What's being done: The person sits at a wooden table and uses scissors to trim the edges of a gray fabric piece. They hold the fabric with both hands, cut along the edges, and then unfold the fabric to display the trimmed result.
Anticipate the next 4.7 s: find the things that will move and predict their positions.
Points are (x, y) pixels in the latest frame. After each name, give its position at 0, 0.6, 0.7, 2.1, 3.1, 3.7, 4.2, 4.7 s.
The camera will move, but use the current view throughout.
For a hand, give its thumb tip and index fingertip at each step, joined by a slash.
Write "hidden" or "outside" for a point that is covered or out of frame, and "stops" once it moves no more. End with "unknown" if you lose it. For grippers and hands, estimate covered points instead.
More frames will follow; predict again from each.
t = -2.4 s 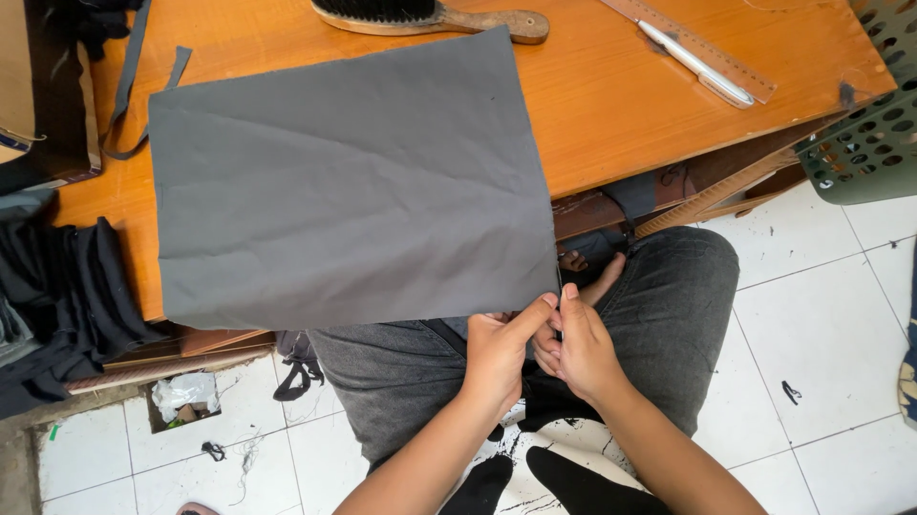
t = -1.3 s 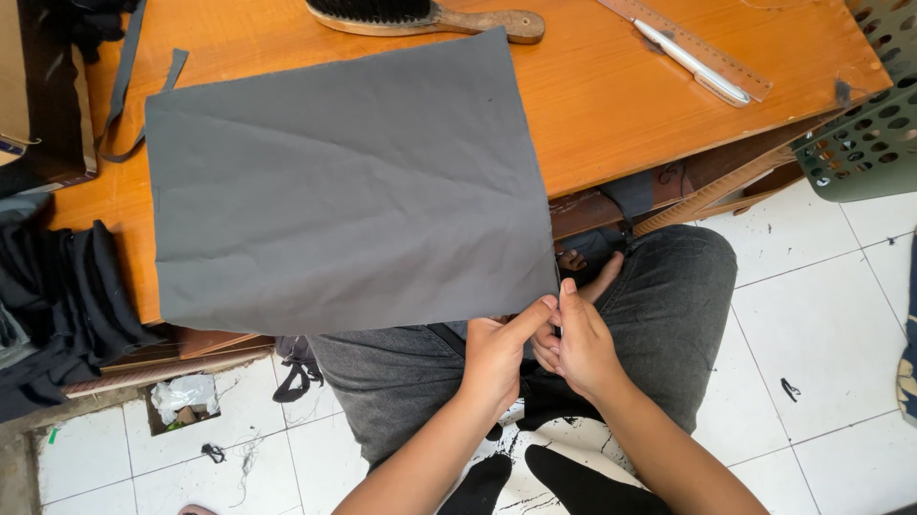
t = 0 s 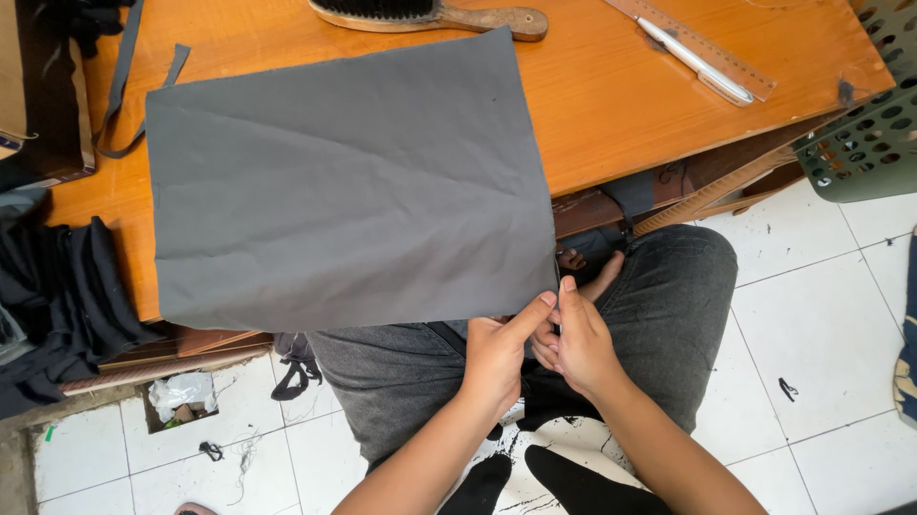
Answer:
right hand: (567, 275)/(556, 342) (569, 276)/(556, 339) (570, 277)/(555, 340) (571, 278)/(550, 330) (570, 276)/(544, 323) (570, 275)/(540, 322) (570, 271)/(544, 321) (575, 268)/(547, 317)

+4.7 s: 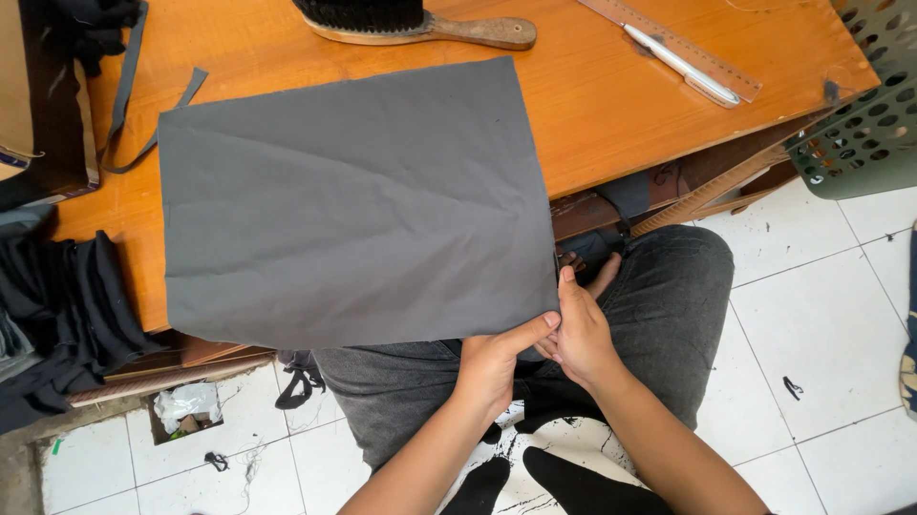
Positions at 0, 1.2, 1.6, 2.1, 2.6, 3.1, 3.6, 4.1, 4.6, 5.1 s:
small dark scissors: (556, 263) (559, 257) (559, 256) (559, 254) (558, 254) (558, 252) stops
left hand: (561, 318)/(551, 311) (567, 321)/(555, 322) (568, 313)/(559, 318) (561, 315)/(554, 323) (557, 312)/(552, 317) (557, 312)/(548, 314) (558, 313)/(548, 310) (561, 322)/(541, 298) (563, 327)/(536, 296) (563, 330)/(529, 295)
right hand: (569, 270)/(542, 319) (574, 265)/(541, 312) (573, 259)/(540, 309) (574, 258)/(541, 308) (571, 257)/(539, 306) (570, 254)/(536, 302) (570, 251)/(534, 290) (569, 252)/(533, 279) (568, 251)/(534, 269) (568, 249)/(532, 265)

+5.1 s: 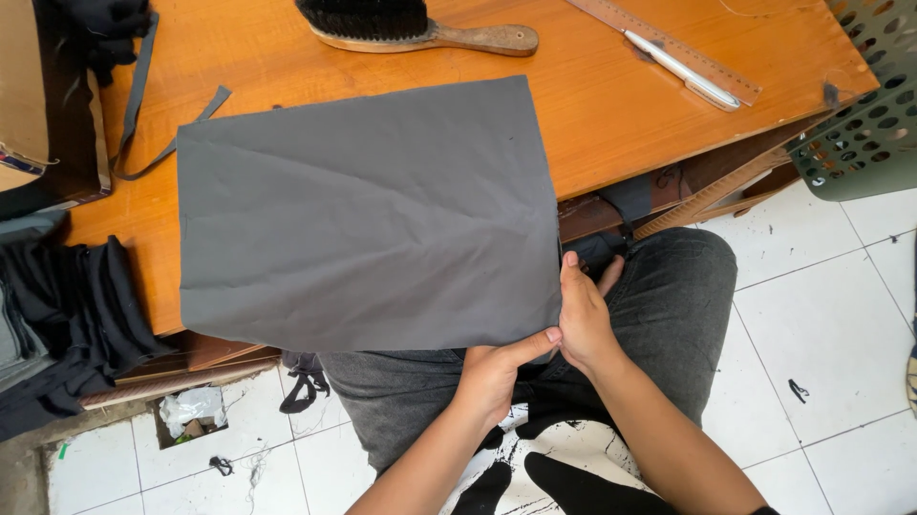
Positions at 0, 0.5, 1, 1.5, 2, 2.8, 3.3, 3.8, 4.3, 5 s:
small dark scissors: (560, 248) (562, 245) (563, 241) (563, 239) (565, 236) (565, 233) (567, 231) stops
left hand: (566, 332)/(532, 297) (566, 334)/(535, 298) (568, 335)/(536, 300) (566, 339)/(544, 307) (563, 340)/(547, 306) (563, 344)/(545, 305) (564, 345)/(546, 312) stops
right hand: (571, 251)/(535, 268) (574, 257)/(554, 249) (566, 254)/(594, 241) (575, 248)/(555, 246) (577, 243)/(536, 249) (577, 241)/(538, 250) (579, 239)/(534, 247) (580, 236)/(534, 244) stops

